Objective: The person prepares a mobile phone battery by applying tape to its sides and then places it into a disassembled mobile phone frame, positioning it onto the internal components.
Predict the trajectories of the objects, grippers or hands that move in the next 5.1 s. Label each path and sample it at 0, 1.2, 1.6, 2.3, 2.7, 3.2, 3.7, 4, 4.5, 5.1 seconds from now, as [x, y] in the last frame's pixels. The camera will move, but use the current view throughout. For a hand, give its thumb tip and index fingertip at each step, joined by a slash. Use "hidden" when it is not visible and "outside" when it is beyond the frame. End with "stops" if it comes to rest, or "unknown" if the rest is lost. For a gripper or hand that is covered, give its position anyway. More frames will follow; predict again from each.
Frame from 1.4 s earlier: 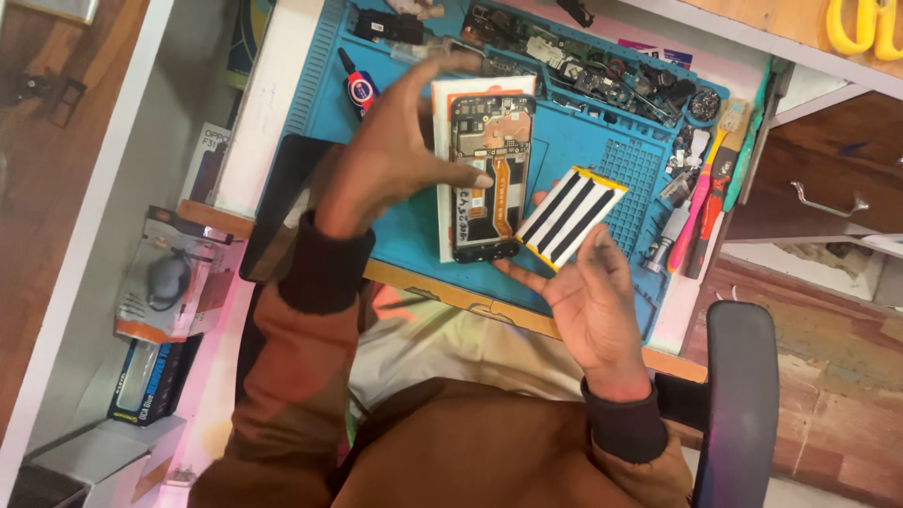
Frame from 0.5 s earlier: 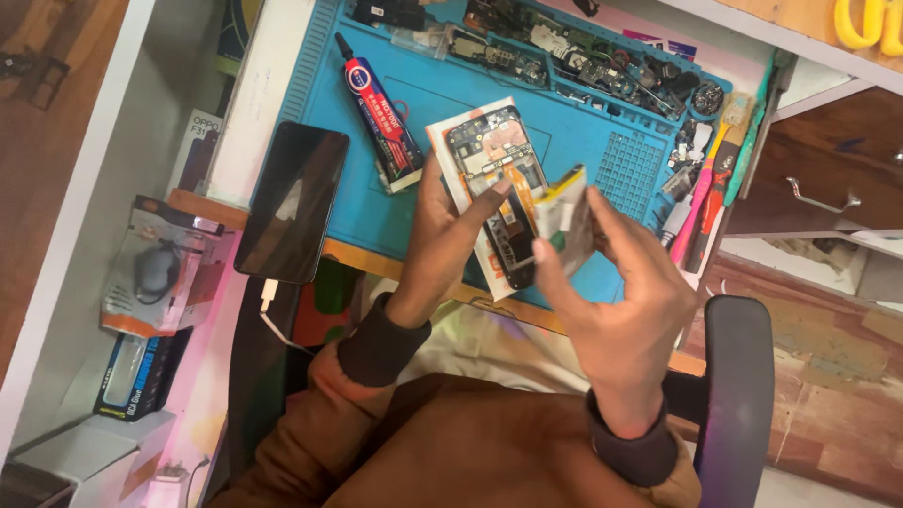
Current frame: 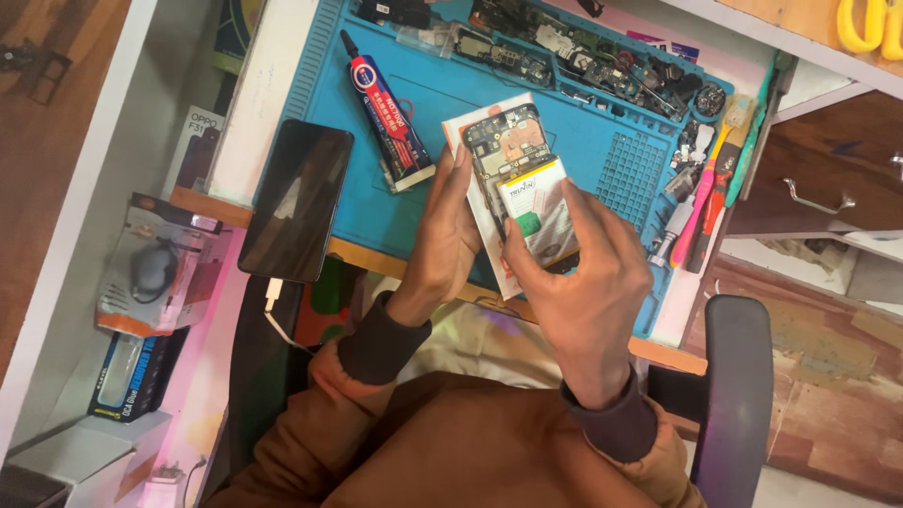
open phone frame with exposed circuit board: [518, 190] [520, 201] [522, 204] [522, 202] [527, 206] [532, 210] [536, 212] stops
phone battery with yellow edges and tape strips: [540, 214] [539, 223] [543, 226] [539, 224] [542, 234] [549, 240] [556, 243] stops
white and orange MOVIQ packet: [497, 195] [499, 198] [503, 201] [496, 194] [502, 197] [507, 199] [513, 201] stops
left hand: [460, 160]/[481, 121] [503, 177]/[499, 138] [504, 178]/[498, 134] [504, 185]/[500, 151] [506, 187]/[507, 152] [510, 193]/[506, 155] [516, 198]/[516, 159] [519, 199]/[520, 159] [521, 200]/[520, 160] [526, 206]/[521, 163]
right hand: [518, 225]/[570, 182] [513, 237]/[574, 175] [518, 239]/[567, 184] [514, 242]/[573, 176] [543, 231]/[564, 203] [559, 233]/[571, 206] [570, 232]/[574, 206] [574, 233]/[578, 207] [576, 233]/[578, 207] [584, 233]/[583, 202]

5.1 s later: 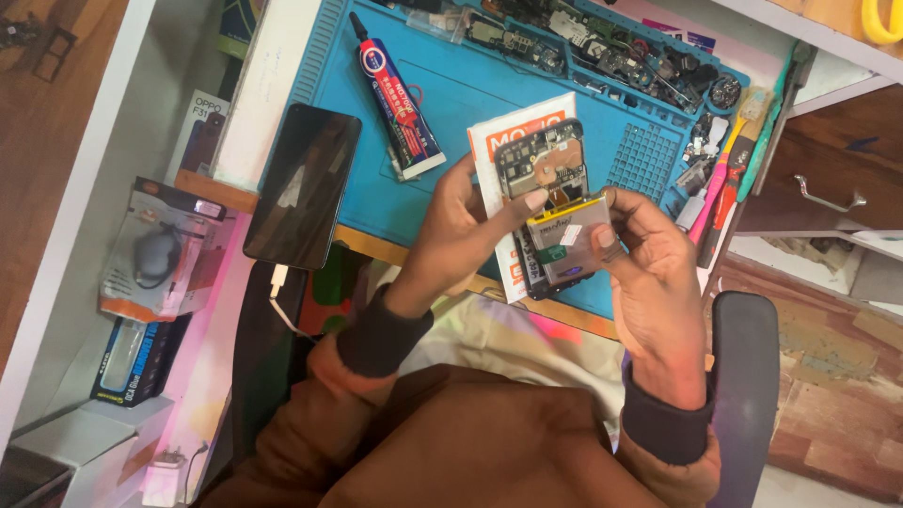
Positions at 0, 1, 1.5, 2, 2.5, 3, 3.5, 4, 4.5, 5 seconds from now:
open phone frame with exposed circuit board: [550, 206] [613, 341] [602, 244] [594, 252] [585, 245] [579, 235] [545, 240] [542, 243] [550, 238] [559, 237]
phone battery with yellow edges and tape strips: [573, 240] [648, 369] [684, 371] [749, 272] [755, 272] [744, 256] [665, 219] [634, 209] stops
white and orange MOVIQ packet: [528, 195] [592, 313] [548, 179] [560, 225] [559, 234] [558, 233] [526, 239] [524, 240] [530, 235] [539, 239]
left hand: [537, 201]/[532, 156] [572, 315]/[620, 288] [567, 274]/[550, 179] [592, 262]/[502, 121] [585, 269]/[508, 130] [577, 244]/[492, 114] [545, 237]/[476, 111] [540, 241]/[481, 114] [551, 232]/[489, 104] [536, 211]/[527, 127]
right hand: [595, 229]/[594, 197] [649, 374]/[676, 350] [654, 395]/[715, 368] [739, 294]/[788, 260] [746, 289]/[798, 260] [743, 272]/[762, 213] [644, 201]/[663, 155] [618, 207]/[650, 173] [533, 291]/[574, 171] [539, 267]/[570, 172]

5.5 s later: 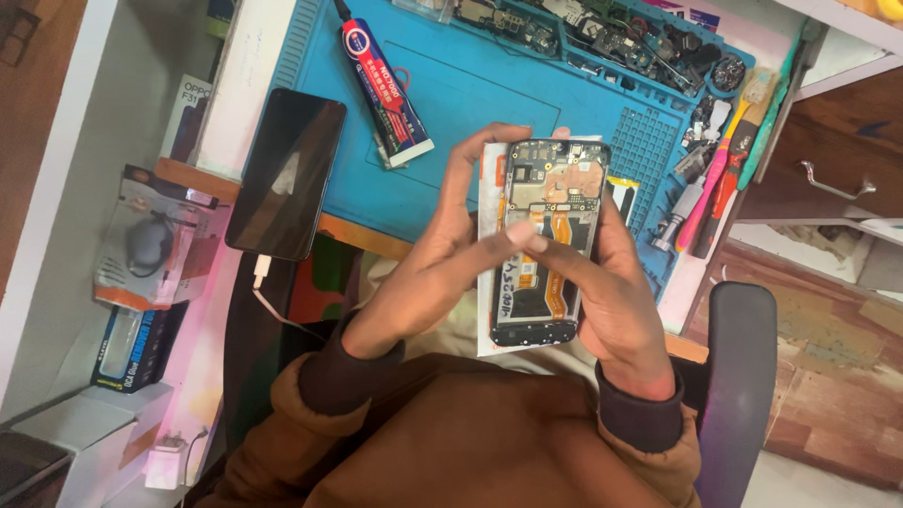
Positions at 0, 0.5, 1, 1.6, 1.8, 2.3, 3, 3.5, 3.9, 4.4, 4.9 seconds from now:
open phone frame with exposed circuit board: [547, 243] [546, 250] [548, 254] [550, 259] [555, 264] [555, 268] [555, 272] [557, 278] [553, 281] [550, 280] [543, 270]
white and orange MOVIQ packet: [528, 244] [527, 253] [529, 257] [531, 263] [534, 267] [533, 271] [532, 273] [534, 279] [530, 282] [529, 281] [524, 272]
left hand: [527, 228]/[518, 128] [525, 269]/[512, 131] [525, 274]/[515, 141] [534, 285]/[520, 146] [543, 285]/[527, 143] [553, 275]/[526, 146] [552, 259]/[529, 153] [554, 254]/[531, 161] [550, 254]/[528, 166] [551, 244]/[531, 161] [541, 246]/[519, 157]
right hand: [534, 242]/[554, 168] [533, 243]/[551, 171] [540, 239]/[549, 176] [551, 237]/[573, 151] [567, 204]/[577, 144] [557, 206]/[571, 151] [560, 209]/[577, 152] [559, 214]/[577, 156] [556, 218]/[571, 161] [553, 215]/[565, 164] [564, 218]/[570, 142]

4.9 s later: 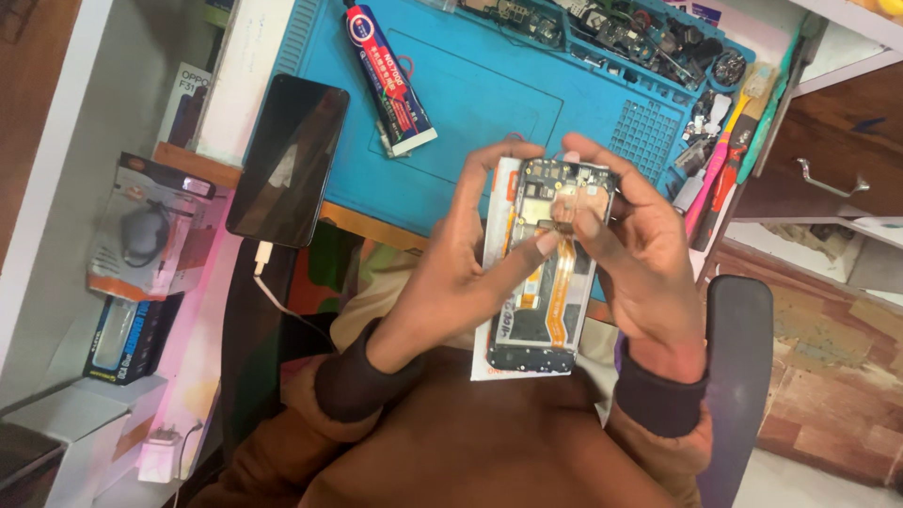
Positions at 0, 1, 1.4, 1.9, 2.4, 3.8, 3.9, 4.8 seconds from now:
open phone frame with exposed circuit board: [547, 267] [538, 232] [532, 247] [525, 242] [486, 234] [493, 223] stops
phone battery with yellow edges and tape strips: [617, 194] [617, 194] [617, 194] [617, 194] [617, 194] [546, 230] [541, 229] [500, 243]
white and orange MOVIQ packet: [528, 268] [515, 242] [508, 254] [503, 239] [467, 227] [468, 212] stops
left hand: [546, 243]/[525, 152] [520, 208]/[489, 125] [495, 200]/[538, 136] [464, 178]/[537, 123] [418, 157]/[492, 113] [430, 179]/[471, 115] [428, 179]/[469, 116] [419, 171]/[478, 117]
right hand: [569, 214]/[574, 139] [528, 264]/[562, 163] [518, 285]/[562, 163] [511, 286]/[576, 162] [619, 210]/[654, 190] [561, 247]/[586, 219] [552, 241]/[577, 216] [513, 271]/[503, 228]

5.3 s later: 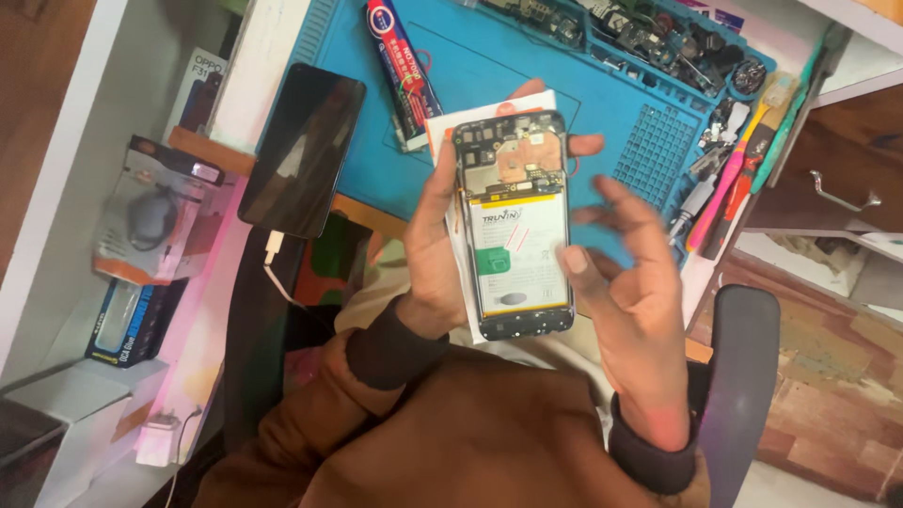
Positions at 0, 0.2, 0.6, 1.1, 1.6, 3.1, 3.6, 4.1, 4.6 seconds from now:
open phone frame with exposed circuit board: [516, 226] [524, 234] [540, 239] [572, 252] [570, 247] stops
phone battery with yellow edges and tape strips: [519, 254] [524, 262] [538, 269] [561, 291] [556, 285] [558, 278] [562, 276] [561, 276] [554, 277]
white and orange MOVIQ packet: [494, 214] [506, 221] [525, 223] [558, 231] [554, 227] stops
left hand: [440, 139]/[534, 103] [457, 143]/[557, 110] [539, 241]/[535, 176] [568, 271]/[568, 182] [569, 266]/[565, 175] [569, 262]/[551, 161] [573, 258]/[560, 168] [575, 262]/[563, 172] [565, 262]/[556, 162]
right hand: [571, 257]/[596, 189] [569, 260]/[555, 222] [578, 269]/[584, 231] [628, 227]/[613, 179] [575, 231]/[620, 138] [573, 224]/[598, 150] [584, 227]/[608, 154] [580, 225]/[604, 156] [577, 226]/[596, 160]

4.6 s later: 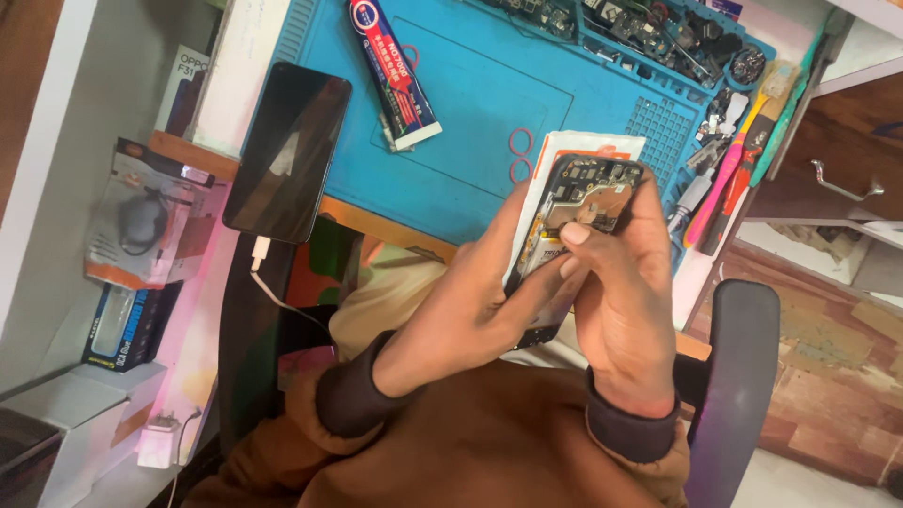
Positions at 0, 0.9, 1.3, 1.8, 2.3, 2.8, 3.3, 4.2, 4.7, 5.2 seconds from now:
open phone frame with exposed circuit board: [567, 246] [544, 243] [551, 243] [550, 241] [542, 244] [539, 242] [547, 257] [561, 252] [542, 256] [533, 252]
phone battery with yellow edges and tape strips: [550, 284] [538, 276] [542, 275] [541, 272] [535, 277] [534, 272] [542, 287] [550, 285] [534, 285] [529, 281]
white and orange MOVIQ packet: [556, 226] [535, 228] [542, 227] [544, 226] [534, 230] [531, 229] [541, 243] [554, 236] [535, 242] [526, 239]
left hand: [563, 266]/[554, 164] [539, 215]/[544, 163] [546, 219]/[551, 161] [547, 224]/[546, 174] [539, 219]/[540, 164] [536, 211]/[540, 161] [542, 223]/[557, 177] [553, 234]/[553, 178] [530, 208]/[546, 170] [520, 203]/[538, 169]
right hand: [574, 229]/[594, 160] [610, 218]/[590, 155] [592, 221]/[587, 159] [587, 216]/[586, 163] [582, 218]/[582, 160] [583, 211]/[573, 157] [607, 184]/[585, 164] [581, 174]/[593, 171] [616, 195]/[585, 157] [577, 208]/[567, 153]

